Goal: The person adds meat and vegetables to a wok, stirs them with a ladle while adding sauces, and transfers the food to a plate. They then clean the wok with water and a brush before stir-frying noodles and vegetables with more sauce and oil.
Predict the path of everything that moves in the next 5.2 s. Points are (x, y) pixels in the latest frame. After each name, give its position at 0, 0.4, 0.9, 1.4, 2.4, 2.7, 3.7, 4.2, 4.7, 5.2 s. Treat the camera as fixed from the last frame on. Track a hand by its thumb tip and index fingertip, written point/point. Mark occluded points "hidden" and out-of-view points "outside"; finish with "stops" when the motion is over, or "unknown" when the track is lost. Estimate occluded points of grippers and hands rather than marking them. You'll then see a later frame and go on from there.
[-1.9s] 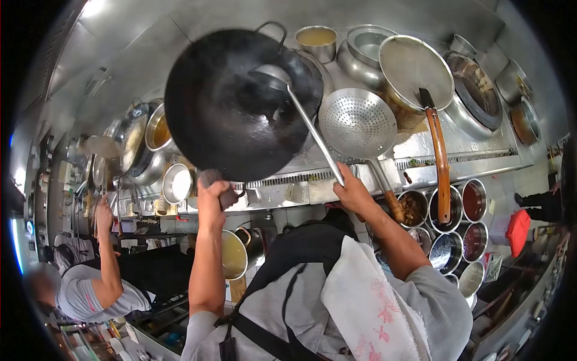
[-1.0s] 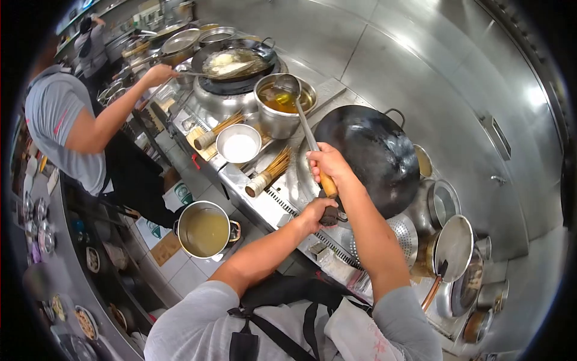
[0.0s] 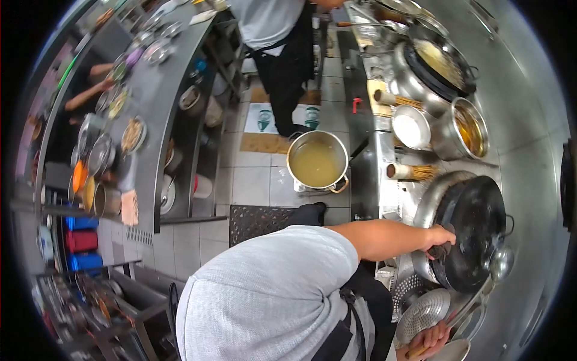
steel ladle with wooden grip: (471, 302) (464, 288) (472, 267) (494, 239) (377, 326) stops
dark folded cloth: (442, 244) (359, 224) (387, 236) (395, 248) stops
left hand: (454, 243)/(449, 243) (379, 225)/(377, 229) (387, 256)/(403, 233) (393, 255)/(414, 246) (335, 290)/(357, 286) (335, 280)/(339, 278) (309, 354)/(310, 350) (330, 357)/(341, 349) outside/(336, 352) outside
right hand: (448, 328)/(442, 331) (432, 320)/(428, 320) (446, 298)/(451, 287) (477, 272)/(480, 256) (299, 358)/(308, 356) (246, 360)/(251, 358) (203, 331)/(204, 337) (206, 333)/(206, 338) (197, 336)/(200, 338) (196, 339)/(195, 339)

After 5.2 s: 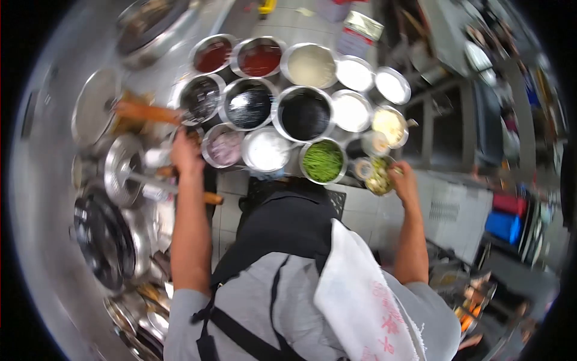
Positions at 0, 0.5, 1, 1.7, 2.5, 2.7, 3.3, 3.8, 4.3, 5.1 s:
steel ladle with wooden grip: (162, 185) (162, 185) (162, 185) (162, 185) (162, 185) (162, 185) (162, 185) (162, 185) (157, 182) (109, 232)
small steel meat bowl: hidden hidden hidden (384, 358) (384, 358) (383, 359) outside (212, 350) (105, 280) (95, 283)
handful of chopped aromatics: (396, 170) (238, 221) (130, 249) (105, 244) (105, 244) (105, 244) (105, 244) (105, 244) (105, 244) hidden
meat pieces with red pepper: hidden hidden hidden (384, 357) (384, 357) (383, 358) outside (214, 346) (110, 275) (107, 247)
left hand: (179, 127)/(186, 137) (175, 181)/(191, 179) (103, 281)/(103, 275) (236, 305)/(238, 303) (396, 350)/(394, 348) (396, 351)/(395, 349) outside outside/(227, 359) (106, 293)/(109, 295) (101, 290)/(105, 291)
right hand: (390, 171)/(393, 167) (193, 168)/(197, 173) (147, 271)/(146, 268) (205, 287)/(208, 283) (265, 272)/(262, 268) (266, 273)/(265, 269) (265, 265)/(264, 261) (274, 195)/(274, 193) (188, 180)/(192, 199) (155, 243)/(148, 234)

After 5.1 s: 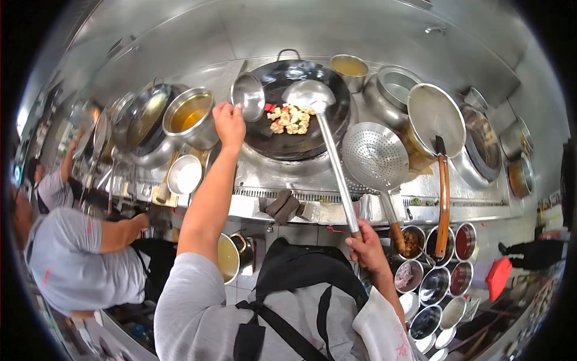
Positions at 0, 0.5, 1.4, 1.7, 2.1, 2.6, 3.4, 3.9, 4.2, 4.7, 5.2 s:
steel ladle with wooden grip: (331, 149) (344, 154) (337, 132) (443, 214) (458, 293) (452, 286) (460, 288) (453, 212) (348, 146) (337, 131) (416, 75)
small steel meat bowl: (247, 97) (192, 297) outside hidden hidden hidden hidden hidden hidden hidden hidden
left hand: (241, 109)/(238, 113) (195, 314)/(197, 317) (162, 360)/(164, 358) (263, 273)/(263, 270) (292, 163)/(287, 145) (296, 165)/(288, 149) (291, 168)/(287, 147) (299, 180)/(292, 151) (289, 187)/(287, 154) (281, 200)/(272, 174) (295, 209)/(286, 191)
right hand: (346, 241)/(347, 224) (340, 211)/(341, 200) (315, 185)/(317, 176) (403, 251)/(408, 246) (432, 313)/(436, 309) (432, 309)/(437, 304) (453, 309)/(454, 302) (442, 277)/(440, 255) (343, 187)/(339, 176) (320, 183)/(328, 169) (409, 70)/(413, 77)

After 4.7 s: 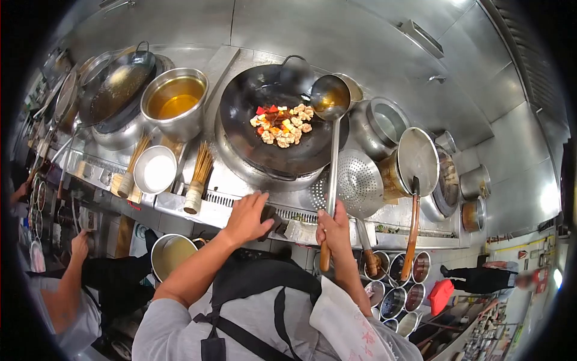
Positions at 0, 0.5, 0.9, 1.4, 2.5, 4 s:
steel ladle with wooden grip: (334, 158) (421, 122) (420, 118) (411, 121) (215, 230) (238, 244)
dark folded cloth: (269, 220) (264, 223) (252, 257) (265, 244) (189, 234) (214, 257)
left hand: (271, 220)/(266, 192) (280, 229)/(271, 208) (267, 257)/(267, 240) (293, 245)/(287, 226) (202, 233)/(208, 212) (230, 259)/(231, 231)
right hand: (320, 212)/(326, 198) (413, 118)/(415, 125) (413, 114)/(416, 119) (403, 125)/(405, 132) (301, 252)/(299, 252) (305, 246)/(303, 248)

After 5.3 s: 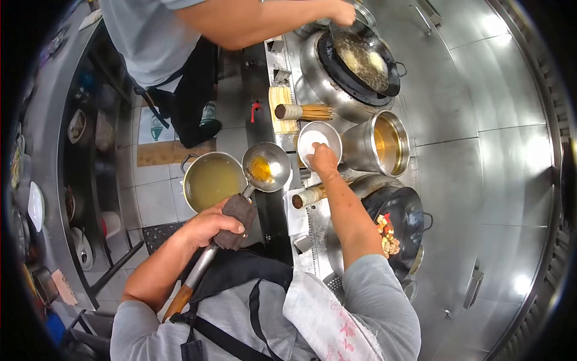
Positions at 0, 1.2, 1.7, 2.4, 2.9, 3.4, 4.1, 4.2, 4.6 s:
black wok: (398, 232) (398, 232) (390, 240) stops
steel ladle with wooden grip: (230, 221) (234, 221) (305, 236) (317, 270) (313, 305) (312, 309) (364, 307) (372, 304) (385, 306)
dark folded cloth: (234, 221) (248, 217) (295, 239) (320, 264) (323, 299) (322, 306) (379, 301) (385, 297) (385, 295)
left hand: (239, 229)/(250, 208) (254, 226)/(263, 209) (298, 247)/(310, 229) (327, 271)/(326, 257) (330, 300)/(326, 294) (329, 306)/(326, 298) (390, 302)/(381, 295) (395, 299)/(386, 292) (391, 297)/(389, 297)
right hand: (308, 156)/(314, 146) (270, 166)/(276, 160) (366, 247)/(372, 237) (235, 329)/(234, 329) (284, 291)/(279, 290) (281, 290)/(277, 290) (281, 296)/(271, 292) (302, 312)/(292, 303) (366, 319)/(368, 312)

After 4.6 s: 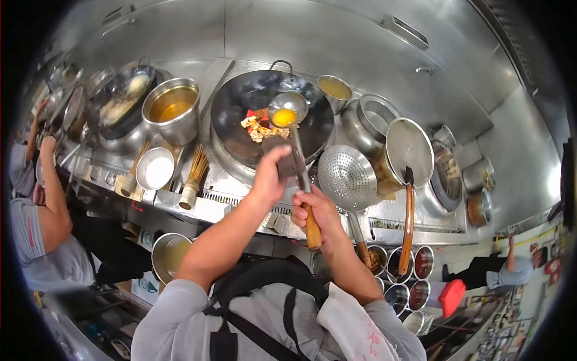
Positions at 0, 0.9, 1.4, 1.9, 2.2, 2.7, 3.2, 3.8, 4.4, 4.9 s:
steel ladle with wooden grip: (299, 161) (299, 163) (285, 150) (285, 140) (291, 168) (284, 163) (280, 156) (289, 165) (293, 168) (286, 168)
dark folded cloth: (282, 157) (247, 247) (249, 204) (255, 171) (266, 176) (262, 189) (259, 187) (261, 178) stops
left hand: (285, 150)/(293, 150) (245, 243)/(256, 236) (247, 197)/(257, 196) (254, 151)/(260, 160) (265, 161)/(267, 163) (262, 170)/(266, 172) (257, 168)/(260, 171) stops
right hand: (301, 193)/(298, 185) (316, 205)/(314, 186) (293, 191)/(298, 169) (285, 184)/(296, 163) (304, 221)/(310, 195) (298, 206)/(302, 185) (291, 211)/(299, 187) (310, 220)/(313, 196) (315, 219)/(316, 197) (304, 218)/(306, 194)

